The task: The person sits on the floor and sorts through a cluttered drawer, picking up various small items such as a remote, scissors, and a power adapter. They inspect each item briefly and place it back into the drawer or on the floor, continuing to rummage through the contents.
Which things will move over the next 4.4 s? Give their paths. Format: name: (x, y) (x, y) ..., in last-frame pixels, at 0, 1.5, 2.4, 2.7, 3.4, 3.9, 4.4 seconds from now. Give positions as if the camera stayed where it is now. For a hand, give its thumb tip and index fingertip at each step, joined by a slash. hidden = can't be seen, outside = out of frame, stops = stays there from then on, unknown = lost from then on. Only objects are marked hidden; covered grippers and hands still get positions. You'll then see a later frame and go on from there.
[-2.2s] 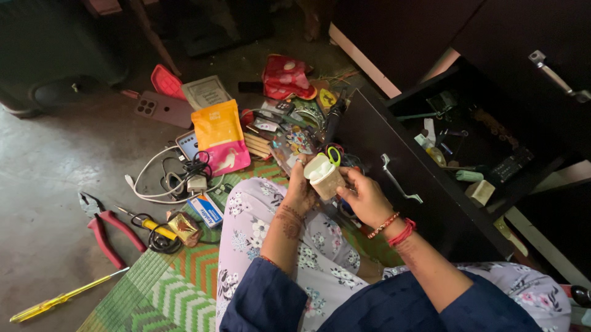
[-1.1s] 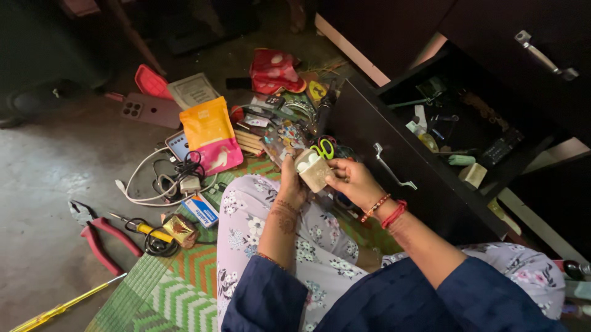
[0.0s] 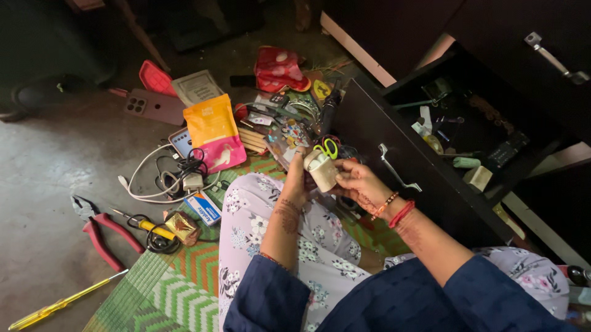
cream earbud case: (321, 172) (325, 158) (319, 159) (310, 148) (253, 159) stops
left hand: (300, 148)/(321, 156) (314, 143)/(327, 147) (311, 139)/(344, 143) (325, 154)/(312, 133) (342, 135)/(337, 112) (425, 99)/(414, 100) (399, 100)/(397, 98)
right hand: (337, 176)/(326, 166) (354, 160)/(343, 155) (383, 131)/(387, 108) (376, 145)/(386, 98) (380, 140)/(380, 96) (421, 147)/(407, 126) (429, 108)/(433, 82)

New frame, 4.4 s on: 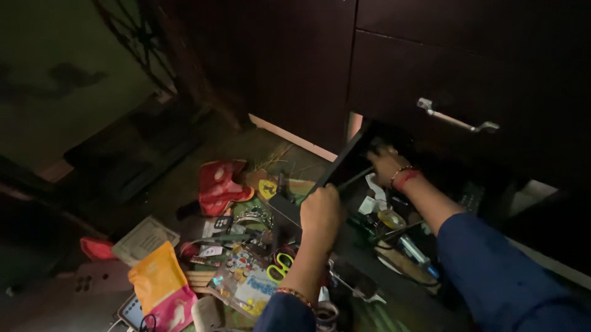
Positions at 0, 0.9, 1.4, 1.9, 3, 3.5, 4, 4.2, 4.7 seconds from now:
light teal toothbrush: (356, 178) (386, 160) (384, 172) (352, 269) hidden hidden hidden hidden hidden
rolled yellow and white measuring tape: (391, 219) (391, 219) (391, 219) hidden hidden (376, 193) (413, 239) (361, 284) outside
left hand: (333, 199)/(330, 196) (334, 199)/(330, 199) (339, 188)/(333, 184) (334, 276)/(326, 250) (365, 237)/(353, 230) (367, 223)/(366, 219) (357, 229)/(350, 206) (321, 282)/(325, 252) (308, 296)/(308, 285)
right hand: (374, 180)/(367, 155) (392, 152)/(381, 155) (386, 160)/(377, 165) (351, 267)/(349, 271) (385, 211)/(390, 208) (383, 194)/(370, 177) (431, 229)/(398, 208) (373, 273)/(348, 259) (338, 298)/(322, 285)

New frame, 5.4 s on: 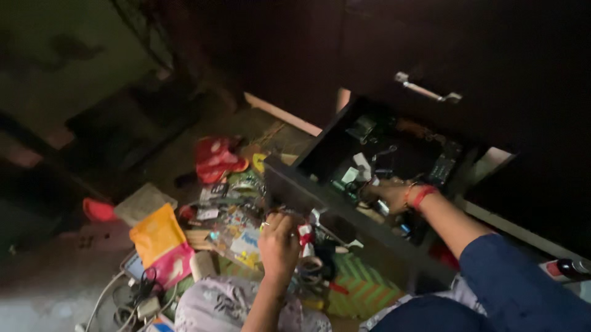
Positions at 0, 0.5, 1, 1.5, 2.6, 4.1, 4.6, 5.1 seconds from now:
flat wooden block: (395, 211) (395, 211) (378, 158) (405, 142) (223, 263) (223, 246) stops
left hand: (292, 229)/(297, 222) (328, 166)/(331, 163) (332, 167)/(334, 166) (331, 161)/(334, 159) (174, 255)/(171, 250) (335, 144)/(336, 141) stops
right hand: (389, 222)/(365, 193) (377, 185)/(369, 168) (367, 178)/(368, 159) (404, 137)/(397, 134) (241, 253)/(238, 243) (391, 135)/(396, 126) (363, 128)/(371, 126) (374, 132)/(375, 125)

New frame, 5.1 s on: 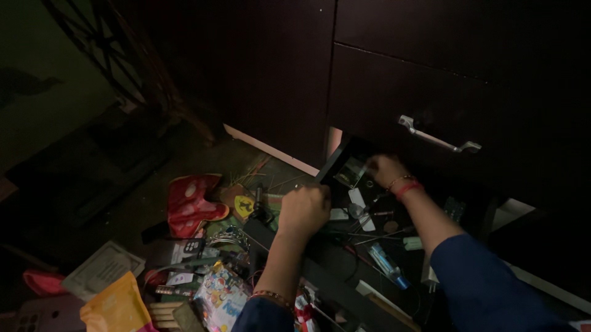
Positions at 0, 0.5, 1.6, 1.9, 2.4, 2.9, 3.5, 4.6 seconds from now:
small grey zip pouch: (358, 166) (353, 166) (362, 208) (289, 264) (233, 313) (201, 329) (208, 318) (230, 313)
left hand: (325, 200)/(326, 198) (328, 200)/(329, 196) (351, 231)/(334, 207) (298, 290)/(296, 270) outside/(243, 318) outside/(226, 320) outside/(221, 311) outside/(205, 310)
right hand: (366, 171)/(366, 161) (351, 171)/(352, 157) (395, 214)/(390, 203) (337, 296)/(323, 260) outside/(256, 318) outside outside (252, 271)/(257, 271)

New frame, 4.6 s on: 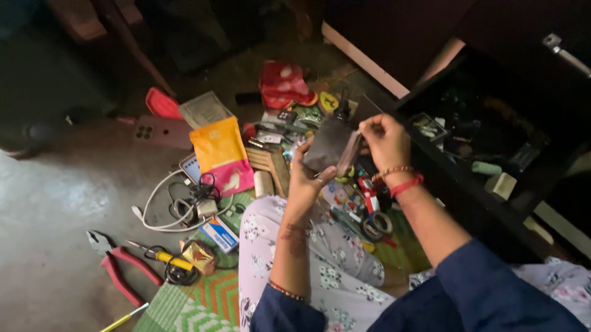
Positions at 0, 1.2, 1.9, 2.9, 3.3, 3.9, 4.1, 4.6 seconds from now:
small grey zip pouch: (333, 149) (351, 170) (349, 170) (345, 167) (345, 169) (353, 176) (351, 172) (356, 174)
left hand: (334, 168)/(313, 141) (339, 168)/(334, 164) (335, 165)/(329, 163) (329, 166)/(325, 164) (331, 166)/(328, 164) (337, 170)/(336, 168) (333, 168)/(334, 166) (342, 176)/(340, 172)
right hand: (362, 124)/(364, 127) (367, 178)/(373, 179) (365, 181)/(371, 183) (361, 182)/(366, 181) (363, 180)/(368, 180) (374, 179)/(375, 181) stops

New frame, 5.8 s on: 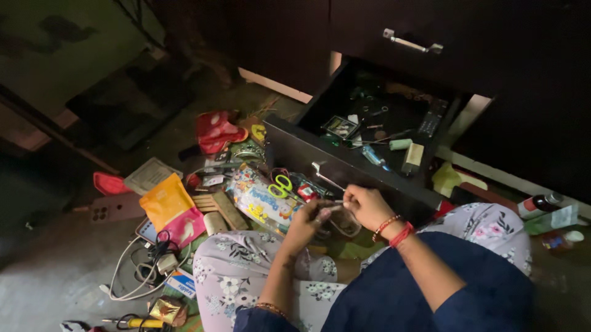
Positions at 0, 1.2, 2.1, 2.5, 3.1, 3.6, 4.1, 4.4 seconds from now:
small grey zip pouch: (339, 219) (319, 223) (321, 221) (309, 202) (332, 225) stops
small clear plastic box: (340, 127) (340, 127) (340, 127) (340, 127) (339, 131) (340, 131) (346, 112) (339, 100)
left hand: (329, 213)/(329, 206) (317, 211)/(314, 211) (302, 207)/(301, 203) (309, 196)/(308, 186) (324, 133)/(322, 134) (324, 137)/(317, 138) (321, 123)/(316, 130) (324, 122)/(320, 124)
right hand: (344, 204)/(346, 201) (323, 211)/(327, 210) (338, 211)/(338, 205) (330, 214)/(322, 206) (352, 136)/(335, 119) (346, 132)/(343, 127) (349, 112)/(351, 106) (352, 106)/(348, 102)

